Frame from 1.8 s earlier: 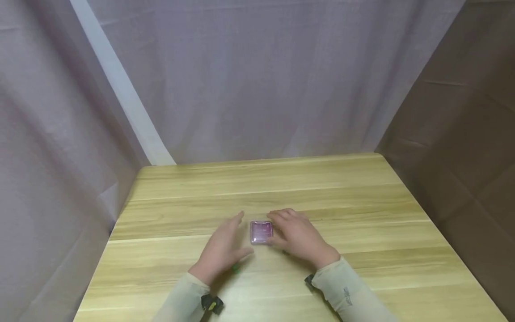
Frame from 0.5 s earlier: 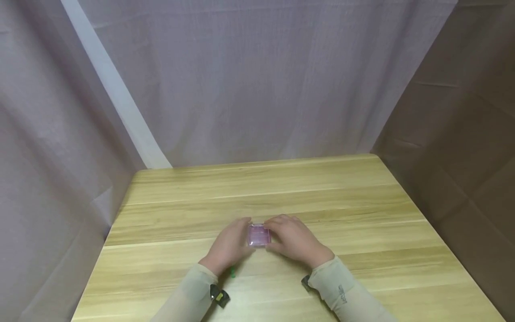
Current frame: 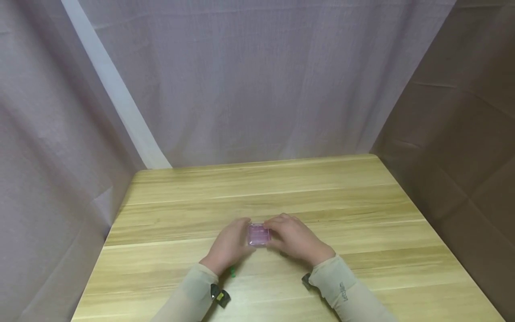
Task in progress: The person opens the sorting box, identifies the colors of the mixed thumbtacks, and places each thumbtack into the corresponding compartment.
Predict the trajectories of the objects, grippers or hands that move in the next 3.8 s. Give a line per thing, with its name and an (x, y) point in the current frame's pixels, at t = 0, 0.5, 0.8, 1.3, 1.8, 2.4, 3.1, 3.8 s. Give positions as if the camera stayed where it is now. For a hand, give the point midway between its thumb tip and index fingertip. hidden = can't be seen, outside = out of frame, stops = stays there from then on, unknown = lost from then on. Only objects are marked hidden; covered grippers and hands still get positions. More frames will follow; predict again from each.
left hand: (261, 232) (261, 233) (260, 233) (261, 233) (261, 233) (261, 232) (262, 234) (240, 240)
right hand: (272, 234) (273, 231) (273, 230) (272, 226) (272, 219) (272, 217) (277, 214) (292, 227)

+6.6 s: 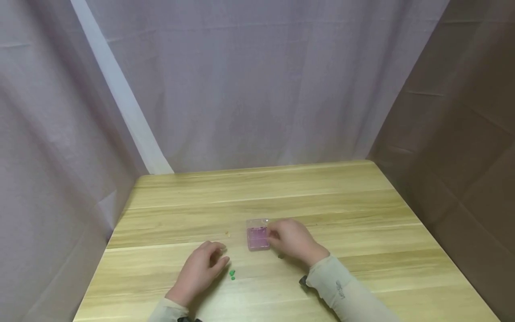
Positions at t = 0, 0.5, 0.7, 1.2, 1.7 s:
right hand: (276, 239) (274, 240) (273, 239) (279, 238) (289, 246)

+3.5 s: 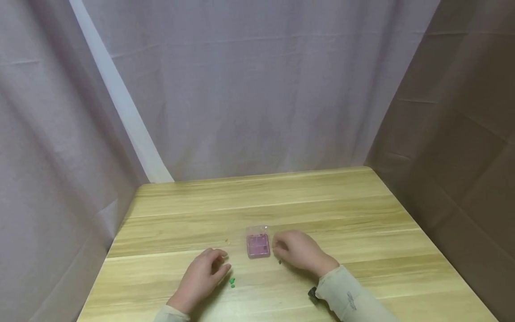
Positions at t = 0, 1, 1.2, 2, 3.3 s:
bronze thumbtack: (274, 249) (263, 247) (263, 249) stops
right hand: (283, 249) (272, 248) (272, 249) (286, 245) (293, 257)

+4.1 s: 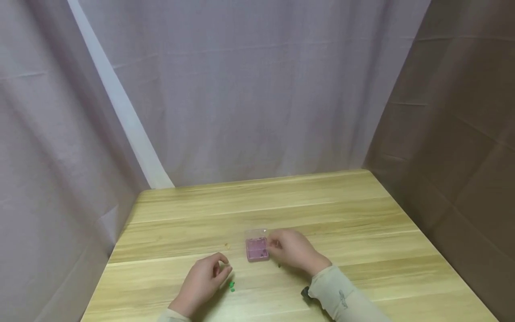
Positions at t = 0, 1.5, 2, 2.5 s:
right hand: (277, 248) (285, 251) (289, 260) (289, 264)

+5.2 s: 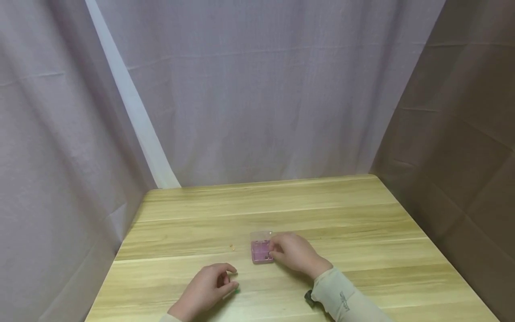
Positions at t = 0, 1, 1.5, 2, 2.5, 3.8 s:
green thumbtack: (237, 284) (237, 284) (237, 284) (238, 285) (240, 283) (245, 269)
left hand: (247, 277) (250, 285) (250, 287) (248, 286) (249, 285) (253, 270)

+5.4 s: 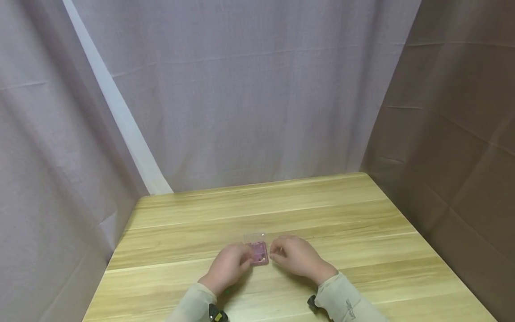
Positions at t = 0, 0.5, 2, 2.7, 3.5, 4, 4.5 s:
green thumbtack: hidden hidden (233, 287) (235, 284) (236, 274) (243, 265) (247, 255)
left hand: (262, 260) (263, 260) (242, 283) (244, 285) (244, 275) (252, 266) (257, 256)

